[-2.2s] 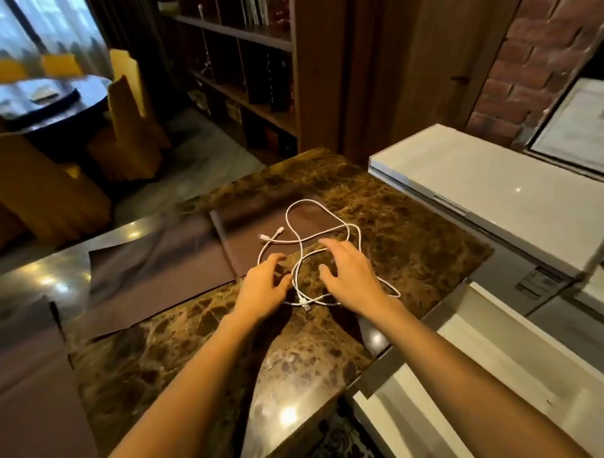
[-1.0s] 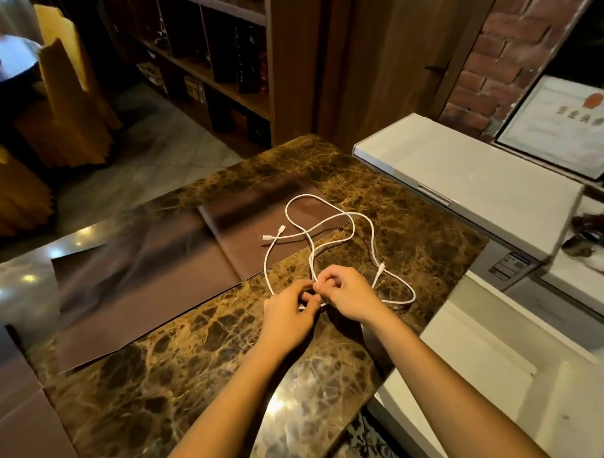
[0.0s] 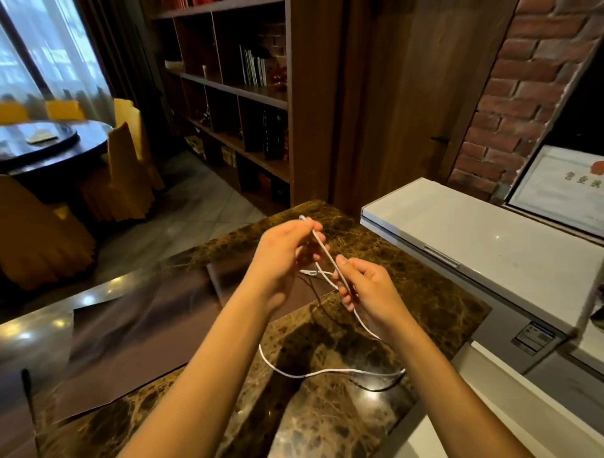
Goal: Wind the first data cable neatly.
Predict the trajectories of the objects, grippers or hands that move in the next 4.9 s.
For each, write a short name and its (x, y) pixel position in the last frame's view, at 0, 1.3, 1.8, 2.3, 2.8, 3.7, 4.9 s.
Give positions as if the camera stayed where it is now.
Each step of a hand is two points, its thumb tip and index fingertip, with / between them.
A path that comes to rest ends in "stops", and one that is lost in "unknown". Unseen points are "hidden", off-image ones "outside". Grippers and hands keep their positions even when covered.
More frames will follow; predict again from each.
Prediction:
white data cable: (323, 250) (268, 260) (320, 249) (344, 259) (298, 363) (357, 349) (348, 359)
left hand: (310, 220)/(325, 227) (251, 197)/(272, 204) (316, 259)/(312, 229) (345, 249)/(355, 240) (370, 316)/(371, 331) (382, 305)/(354, 320) (354, 364)/(352, 393)
right hand: (336, 256)/(332, 280) (315, 262)/(292, 260) (363, 248)/(337, 245) (355, 270)/(333, 284) (387, 233)/(361, 240) (351, 307)/(337, 326) (355, 294)/(334, 302)

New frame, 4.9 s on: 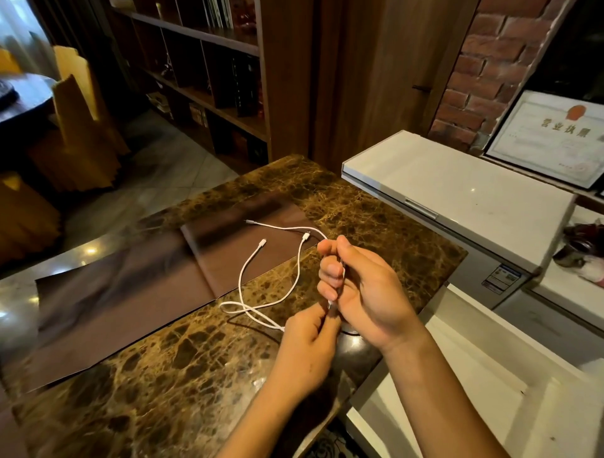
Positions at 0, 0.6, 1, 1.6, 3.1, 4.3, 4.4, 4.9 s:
white data cable: (330, 304) (339, 308) (329, 324) (322, 341) (338, 296) (328, 326) (330, 321) (347, 272)
left hand: (337, 309)/(335, 336) (350, 321)/(330, 339) (348, 285)/(316, 308) (346, 251)/(314, 285) (348, 304)/(332, 340) (337, 228)/(303, 275) (334, 227)/(302, 278) (332, 285)/(328, 321)
right hand: (336, 238)/(314, 248) (329, 266)/(312, 282) (328, 281)/(308, 303) (312, 300)/(292, 336) (330, 262)/(314, 290) (314, 285)/(293, 320) (317, 277)/(296, 312) (340, 225)/(321, 249)

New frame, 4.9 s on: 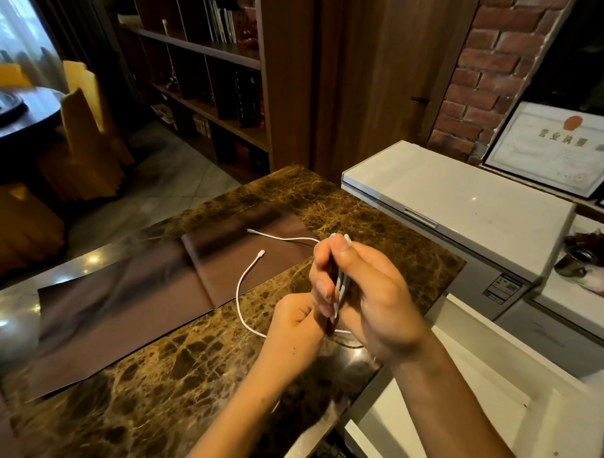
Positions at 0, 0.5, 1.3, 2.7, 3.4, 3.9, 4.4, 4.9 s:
white data cable: (341, 283) (346, 275) (312, 333) (348, 292) (339, 295) (339, 310) (317, 314) (333, 314)
left hand: (328, 295)/(323, 332) (353, 305)/(343, 345) (339, 259)/(297, 294) (332, 280)/(350, 292) (319, 294)/(335, 280) (312, 320)/(335, 304) (306, 300)/(312, 287) (321, 313)/(325, 297)
right hand: (332, 237)/(313, 261) (338, 231)/(322, 248) (309, 313)/(290, 326) (362, 256)/(357, 303) (353, 258)/(347, 302) (354, 265)/(356, 301) (333, 266)/(336, 305) (348, 270)/(331, 298)

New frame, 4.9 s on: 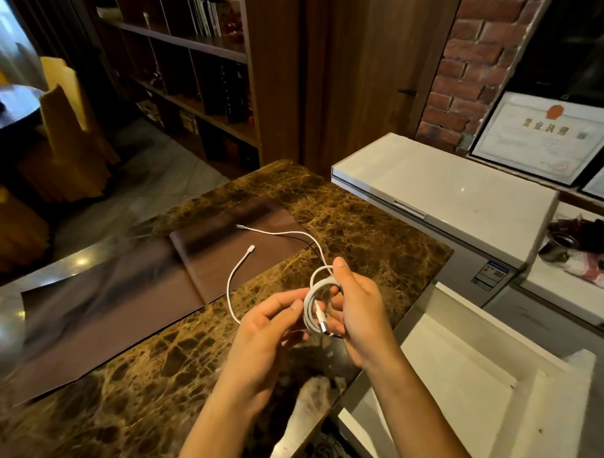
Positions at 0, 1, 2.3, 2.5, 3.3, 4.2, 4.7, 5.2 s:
white data cable: (322, 304) (302, 308) (291, 308) (293, 310) (301, 321) (274, 327) (237, 332) (245, 337)
left hand: (309, 304)/(313, 288) (239, 273)/(263, 278) (278, 290)/(288, 315) (280, 288)/(294, 315) (275, 292)/(298, 294) (244, 304)/(267, 305) (199, 317)/(225, 344) (209, 316)/(243, 332)
right hand: (336, 261)/(320, 289) (315, 265)/(314, 295) (300, 314)/(297, 301) (302, 306)/(304, 295) (331, 297)/(319, 285) (329, 286)/(324, 271) (269, 311)/(259, 292) (267, 314)/(255, 302)

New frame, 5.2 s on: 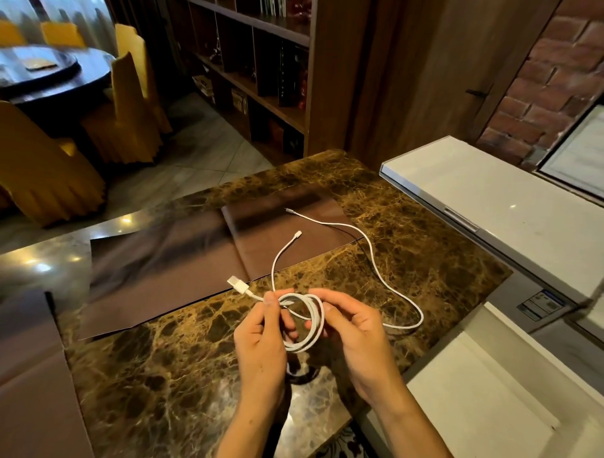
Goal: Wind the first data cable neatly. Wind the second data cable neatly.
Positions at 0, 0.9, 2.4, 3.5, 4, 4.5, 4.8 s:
white data cable: (298, 320) (304, 317) (182, 342) (190, 328) (182, 328) stops
left hand: (269, 293)/(297, 315) (293, 310)/(306, 300) (188, 336)/(188, 307) (197, 340)/(185, 314) (219, 333)/(208, 302) (300, 317)/(297, 294) (324, 323)/(319, 324)
right hand: (321, 302)/(311, 288) (317, 297)/(313, 279) (195, 323)/(191, 316) (207, 328)/(212, 297) (251, 309)/(245, 293) (330, 290)/(332, 270) (336, 320)/(339, 314)

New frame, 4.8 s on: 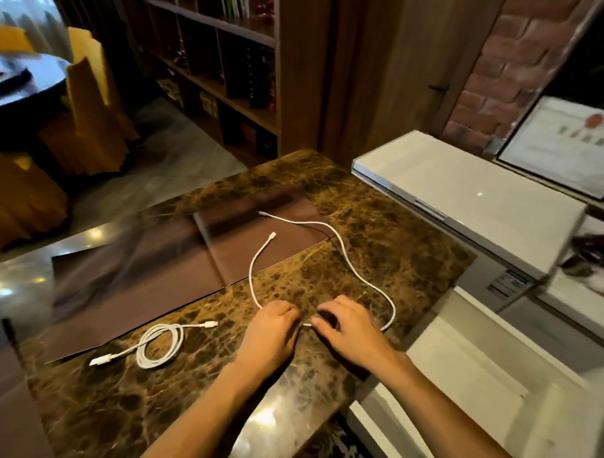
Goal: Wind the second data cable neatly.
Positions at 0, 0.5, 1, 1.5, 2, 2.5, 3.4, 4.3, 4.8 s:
white data cable: (389, 323) (337, 287) (354, 212) (284, 210) (312, 224) (336, 233) (345, 222) (380, 225) (376, 239)
left hand: (302, 322)/(298, 324) (338, 303)/(349, 290) (340, 249)/(340, 283) (264, 170)/(274, 189) (299, 221)/(291, 245) (340, 246)/(346, 198) (344, 215)/(351, 198) (390, 231)/(385, 254) (407, 197)/(388, 231)
right hand: (314, 317)/(317, 312) (328, 269)/(329, 294) (378, 182)/(366, 172) (337, 247)/(342, 269) (372, 223)/(364, 238) (351, 229)/(343, 245) (356, 243)/(350, 264) (399, 157)/(376, 166) (395, 188)/(377, 216)

